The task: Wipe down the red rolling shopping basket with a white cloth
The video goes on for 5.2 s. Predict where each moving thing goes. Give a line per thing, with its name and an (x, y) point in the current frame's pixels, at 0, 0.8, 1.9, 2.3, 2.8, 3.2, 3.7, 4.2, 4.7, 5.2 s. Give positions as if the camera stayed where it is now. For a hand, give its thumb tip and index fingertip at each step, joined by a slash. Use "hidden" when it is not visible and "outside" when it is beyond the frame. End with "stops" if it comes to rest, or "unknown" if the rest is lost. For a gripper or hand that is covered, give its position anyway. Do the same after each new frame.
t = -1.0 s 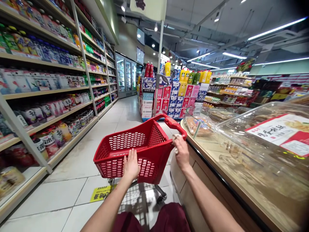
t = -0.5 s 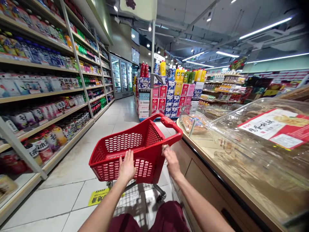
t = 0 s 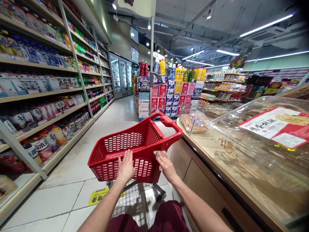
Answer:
white cloth: (158, 159) (168, 136) (163, 154) (162, 157) (144, 149) (139, 154) (104, 167) (117, 153) (128, 161) (147, 170)
right hand: (163, 159)/(157, 154) (171, 139)/(166, 135) (162, 159)/(156, 157) (162, 159)/(155, 157) (140, 154)/(134, 152) (133, 156)/(128, 154) (102, 170)/(98, 167) (112, 171)/(107, 170) (122, 173)/(120, 173) (143, 173)/(142, 174)

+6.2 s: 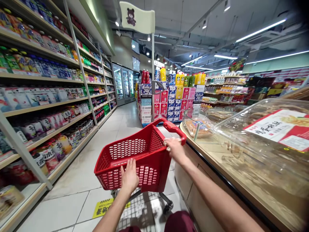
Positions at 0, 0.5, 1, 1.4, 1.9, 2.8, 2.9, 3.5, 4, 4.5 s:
red rolling shopping basket: (138, 157) (140, 159) (140, 158) (141, 158) (141, 157) (142, 159) (142, 161) (146, 161) (144, 159) (145, 158)
white cloth: (168, 144) (167, 144) (161, 152) (168, 146) (154, 154) (123, 166) (132, 165) (132, 168) (128, 167) (123, 168)
left hand: (134, 177)/(134, 161) (134, 179)/(136, 161) (136, 180)/(137, 161) (137, 180)/(138, 162) (153, 159)/(152, 150) (121, 170)/(123, 162) (128, 169)/(131, 161) (126, 174)/(129, 164) (126, 171)/(130, 163) (125, 170)/(127, 162)
right hand: (169, 148)/(163, 144) (170, 147)/(165, 142) (161, 150)/(160, 146) (168, 147)/(166, 143) (153, 151)/(153, 142) (158, 157)/(155, 154) (158, 158)/(155, 156) (164, 158)/(162, 159) (164, 158)/(160, 157) (170, 154)/(166, 151)

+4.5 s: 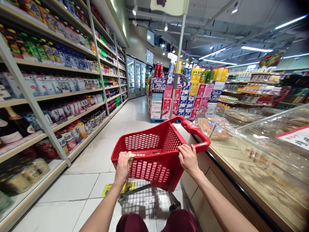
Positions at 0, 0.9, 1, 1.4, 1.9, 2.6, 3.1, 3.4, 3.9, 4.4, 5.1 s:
white cloth: (130, 158) (152, 153) (150, 152) (160, 152) (154, 153) (162, 152) (159, 153) (145, 155) (135, 157) (144, 157) (137, 158)
left hand: (132, 160)/(135, 152) (152, 155)/(155, 148) (149, 155)/(151, 148) (158, 155)/(161, 147) (155, 155)/(159, 147) (156, 156)/(159, 148) (152, 157)/(155, 150) (142, 159)/(145, 152) (132, 161)/(134, 154) (138, 161)/(141, 153) (137, 161)/(140, 154)
right hand: (179, 152)/(176, 148) (185, 150)/(181, 145) (185, 151)/(180, 145) (184, 152)/(179, 145) (183, 152)/(179, 146) (170, 153)/(166, 148) (168, 155)/(164, 150) (165, 156)/(162, 151) (164, 158)/(161, 153) (164, 160)/(160, 154) (162, 163)/(157, 155)

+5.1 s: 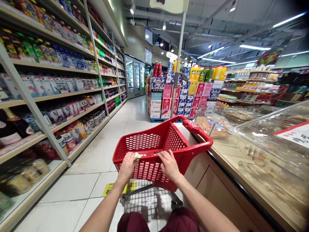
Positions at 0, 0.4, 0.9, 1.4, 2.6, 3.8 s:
white cloth: (137, 157) (136, 159) (143, 158) (140, 160) (146, 159) (137, 172)
left hand: (137, 161)/(140, 153) (134, 163)/(136, 155) (139, 162)/(142, 155) (137, 163)/(141, 156) (139, 163)/(143, 157) (132, 177)/(136, 169)

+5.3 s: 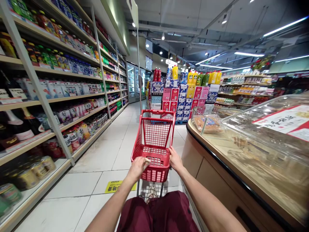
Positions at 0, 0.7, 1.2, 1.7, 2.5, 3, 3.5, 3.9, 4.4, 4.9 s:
red rolling shopping basket: (154, 147) (158, 147) (159, 147) (160, 146) (162, 141) stops
white cloth: (146, 162) (154, 161) (156, 164) (159, 164) (178, 154) (170, 159) (175, 158) (179, 157) (183, 156) (183, 155)
left hand: (150, 164)/(150, 162) (149, 154)/(152, 152) (138, 169)/(143, 158) (143, 169)/(149, 159) (150, 166)/(155, 159) (150, 167)/(156, 159) (152, 166)/(157, 158) (152, 167)/(157, 158) (151, 168)/(157, 157) (150, 170)/(157, 157)
right hand: (171, 154)/(168, 147) (157, 164)/(153, 153) (148, 166)/(143, 159) (155, 169)/(150, 163) (176, 160)/(171, 151) (173, 164)/(168, 158) (175, 165)/(171, 156) (178, 160)/(173, 155) (178, 162)/(174, 155) (177, 163)/(173, 155)

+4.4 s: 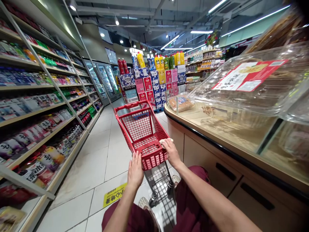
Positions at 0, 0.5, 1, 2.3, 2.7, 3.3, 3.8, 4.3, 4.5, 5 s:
white cloth: (165, 142) (164, 141) (157, 145) (165, 140) (158, 144) (152, 150) (158, 146) (160, 145) (151, 151) (153, 150)
right hand: (162, 151)/(156, 145) (161, 151)/(155, 146) (160, 153)/(153, 146) (166, 149)/(160, 142) (161, 151)/(156, 145) (158, 149)/(152, 147) (159, 152)/(154, 147) (160, 152)/(155, 147) (155, 156)/(150, 150) (157, 155)/(151, 150)

